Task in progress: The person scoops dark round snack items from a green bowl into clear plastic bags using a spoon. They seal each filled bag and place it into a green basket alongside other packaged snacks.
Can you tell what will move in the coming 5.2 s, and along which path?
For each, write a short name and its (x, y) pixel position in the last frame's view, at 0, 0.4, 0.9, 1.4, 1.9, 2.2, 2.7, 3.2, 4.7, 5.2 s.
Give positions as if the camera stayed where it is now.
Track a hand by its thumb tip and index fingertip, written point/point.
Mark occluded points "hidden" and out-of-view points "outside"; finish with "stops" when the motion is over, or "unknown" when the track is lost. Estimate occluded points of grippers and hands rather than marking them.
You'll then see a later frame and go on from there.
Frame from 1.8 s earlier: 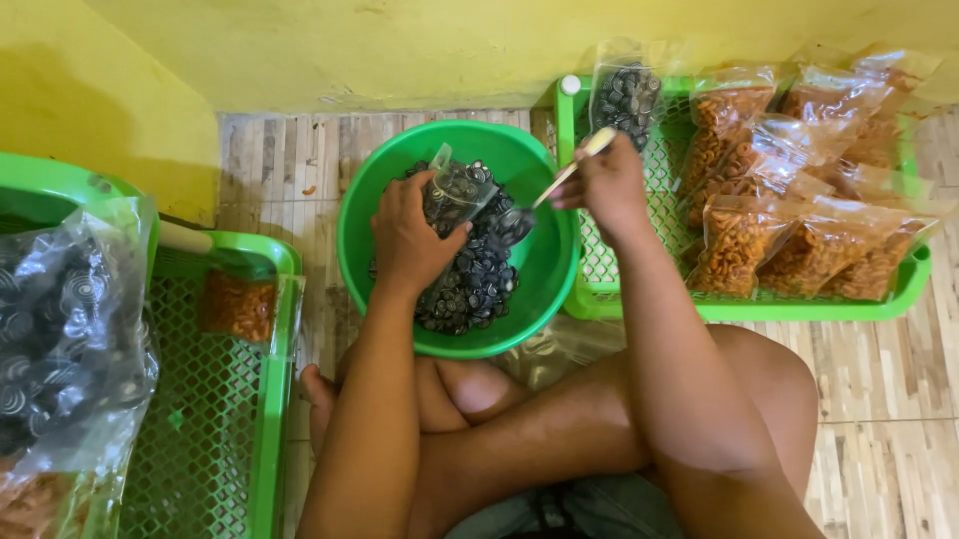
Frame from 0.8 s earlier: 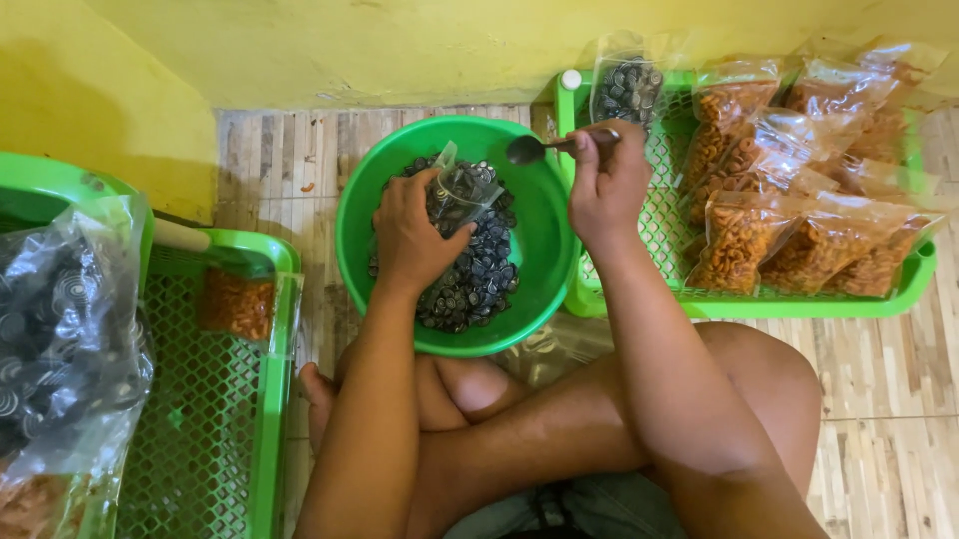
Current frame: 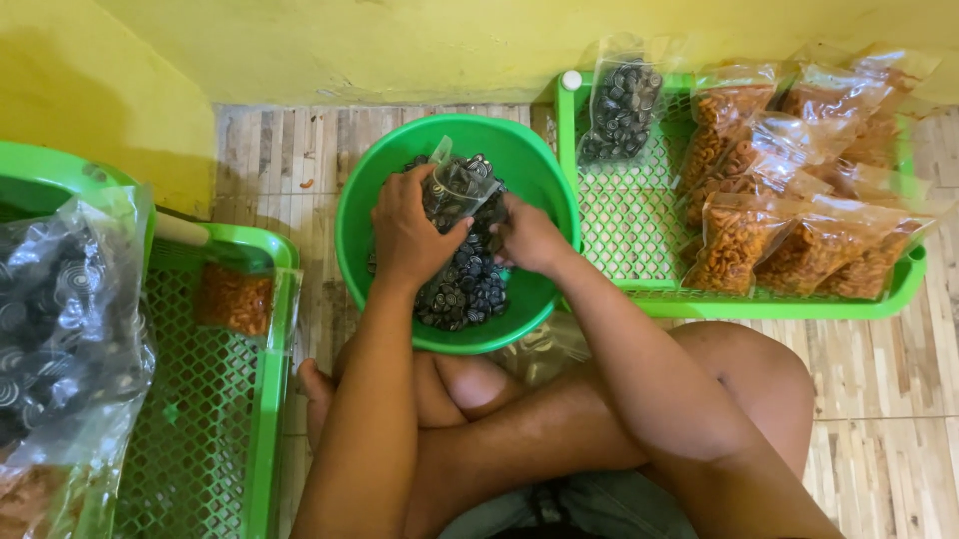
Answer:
metal spoon: (502, 237) (504, 231) (561, 178) (526, 151) (603, 136) (528, 210) (496, 266) (501, 290) hidden hidden
clear zip bag of dark round snacks: (453, 196) (452, 195) (453, 192) (459, 192) (439, 185) (448, 190) (458, 190) (499, 222) (510, 310) (506, 308)
left hand: (465, 220)/(430, 167) (462, 220)/(428, 165) (463, 223)/(427, 168) (469, 220)/(433, 168) (466, 205)/(402, 164) (476, 209)/(407, 170) (488, 215)/(413, 178) (463, 261)/(471, 183) (499, 263)/(489, 264) (490, 254)/(481, 258)
right hand: (493, 227)/(488, 225) (504, 212)/(507, 202) (597, 139)/(605, 135) (558, 140)/(570, 137) (674, 131)/(684, 127) (527, 192)/(540, 183) (501, 255)/(487, 188) (481, 267)/(500, 187) (488, 286)/(498, 271) (490, 274)/(495, 272)

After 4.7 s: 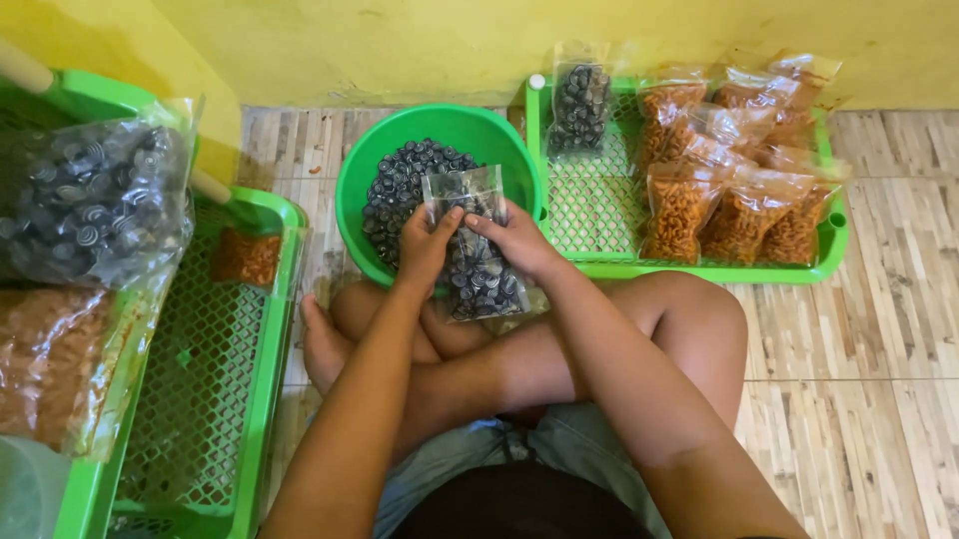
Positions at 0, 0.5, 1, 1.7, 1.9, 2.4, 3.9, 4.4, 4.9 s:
left hand: (465, 207)/(459, 212) (460, 203)/(454, 211) (464, 205)/(454, 211) (454, 199)/(449, 206) (458, 198)/(443, 200) (441, 190)/(442, 199) (448, 191)/(437, 199) stops
right hand: (454, 219)/(465, 213) (454, 206)/(461, 211) (449, 203)/(455, 211) (461, 202)/(464, 210) (460, 204)/(463, 209) (459, 200)/(462, 206) (470, 201)/(465, 209) stops

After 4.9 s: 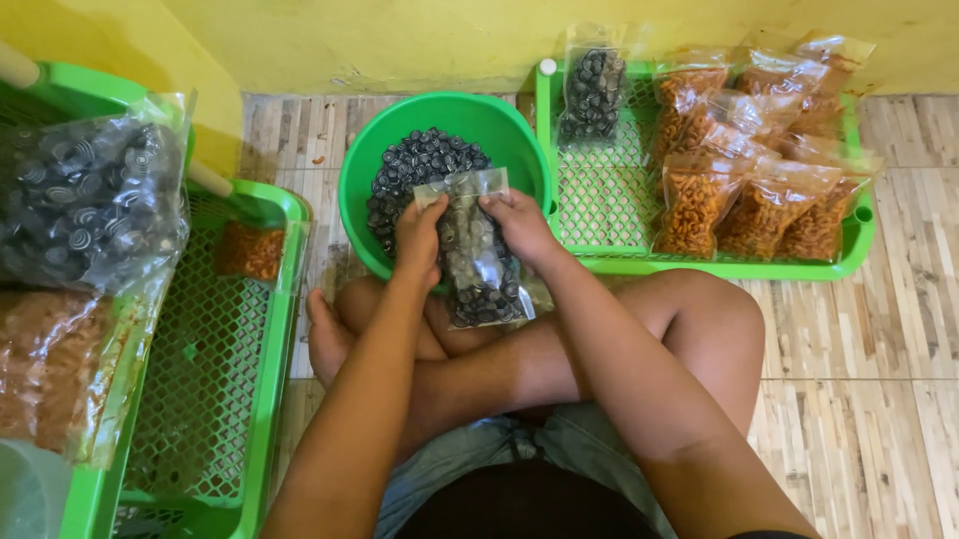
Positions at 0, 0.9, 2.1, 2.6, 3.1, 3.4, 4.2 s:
left hand: (457, 189)/(445, 188) (450, 194)/(447, 195) (472, 190)/(467, 197) (458, 185)/(458, 195) (462, 192)/(457, 201) (465, 186)/(463, 202) (469, 185)/(466, 193)

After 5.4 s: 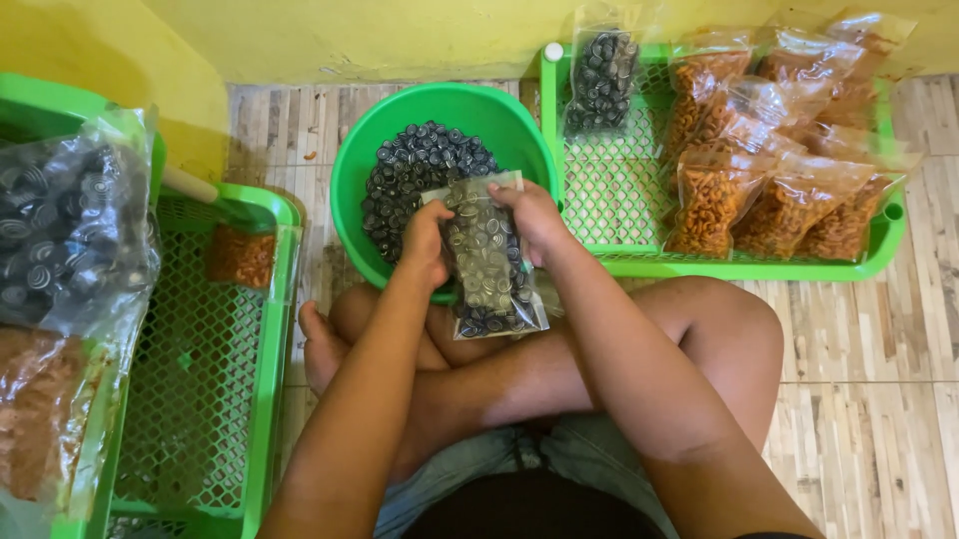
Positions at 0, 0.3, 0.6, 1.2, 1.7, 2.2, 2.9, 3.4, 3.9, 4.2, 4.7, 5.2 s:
clear zip bag of dark round snacks: (487, 256) (486, 256) (488, 255) (471, 233) (467, 213) (486, 236) (516, 260) (531, 275) (528, 270) (540, 289) (549, 287) (547, 277)
left hand: (458, 212)/(459, 213) (458, 205)/(456, 209) (468, 173)/(456, 184) (409, 181)/(437, 171) (393, 211)/(444, 170) (422, 196)/(467, 203) (484, 226)/(490, 217) (530, 254)/(490, 216) (540, 239)/(517, 231) (550, 252)/(533, 244) (558, 251)/(545, 241) (539, 244)/(534, 230)
right hand: (487, 185)/(493, 191) (485, 185)/(488, 191) (489, 182)/(490, 192) (503, 172)/(494, 187) (525, 196)/(502, 171) (532, 200)/(525, 190) (547, 233)/(549, 223) (569, 234)/(569, 240) (556, 250)/(557, 227) (561, 254)/(554, 245) (579, 235)/(577, 237) (562, 241)/(564, 235)

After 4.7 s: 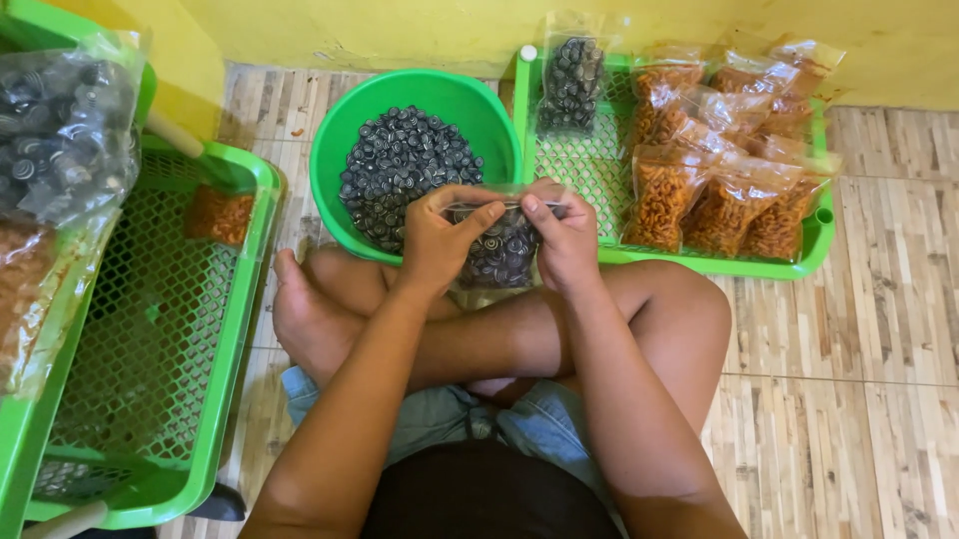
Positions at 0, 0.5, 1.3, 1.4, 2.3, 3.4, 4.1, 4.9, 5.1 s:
clear zip bag of dark round snacks: (498, 243) (497, 236) (492, 226) (496, 228) (465, 204) (497, 158) (550, 94) (571, 92) (566, 98)
left hand: (506, 207)/(496, 198) (491, 201)/(488, 191) (487, 189)/(480, 188) (497, 202)/(483, 175) (439, 141)/(436, 144) (502, 222)/(476, 149) (494, 179)/(467, 121) (492, 199)/(484, 176) (496, 198)/(487, 177)
right hand: (527, 196)/(526, 199) (513, 204)/(516, 199) (505, 192)/(508, 185) (515, 187)/(519, 186) (469, 257)/(473, 206) (495, 227)/(509, 198) (554, 122)/(576, 89) (570, 110)/(592, 85) (570, 116)/(590, 92)

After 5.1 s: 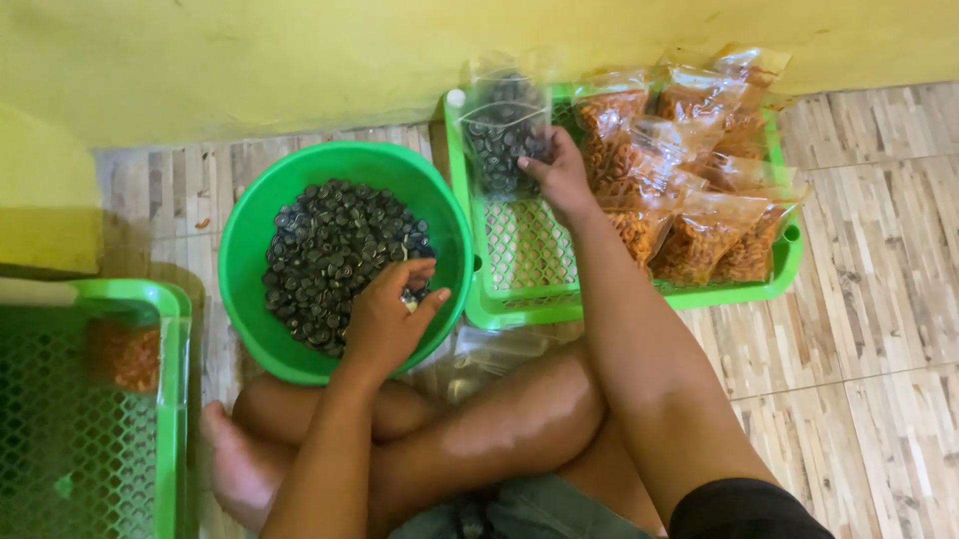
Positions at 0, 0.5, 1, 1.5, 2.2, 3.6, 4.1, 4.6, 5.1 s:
clear zip bag of dark round snacks: (505, 144) (509, 163) (512, 216) (521, 141) (503, 174) (524, 123) (513, 147) (512, 172) (519, 235)
left hand: (446, 292)/(431, 265) (455, 299)/(444, 270) (458, 301)/(449, 273) (456, 295)/(443, 269) (447, 294)/(434, 268) (466, 332)/(447, 286) (465, 331)/(447, 286) (461, 335)/(446, 287) (455, 334)/(446, 290)
right hand: (513, 163)/(531, 134) (523, 173)/(556, 137) (492, 199)/(535, 148) (514, 147)/(562, 119) (505, 167)/(539, 162) (499, 173)/(558, 143) (496, 192)/(564, 159) (504, 214)/(561, 166) (528, 249)/(524, 244)

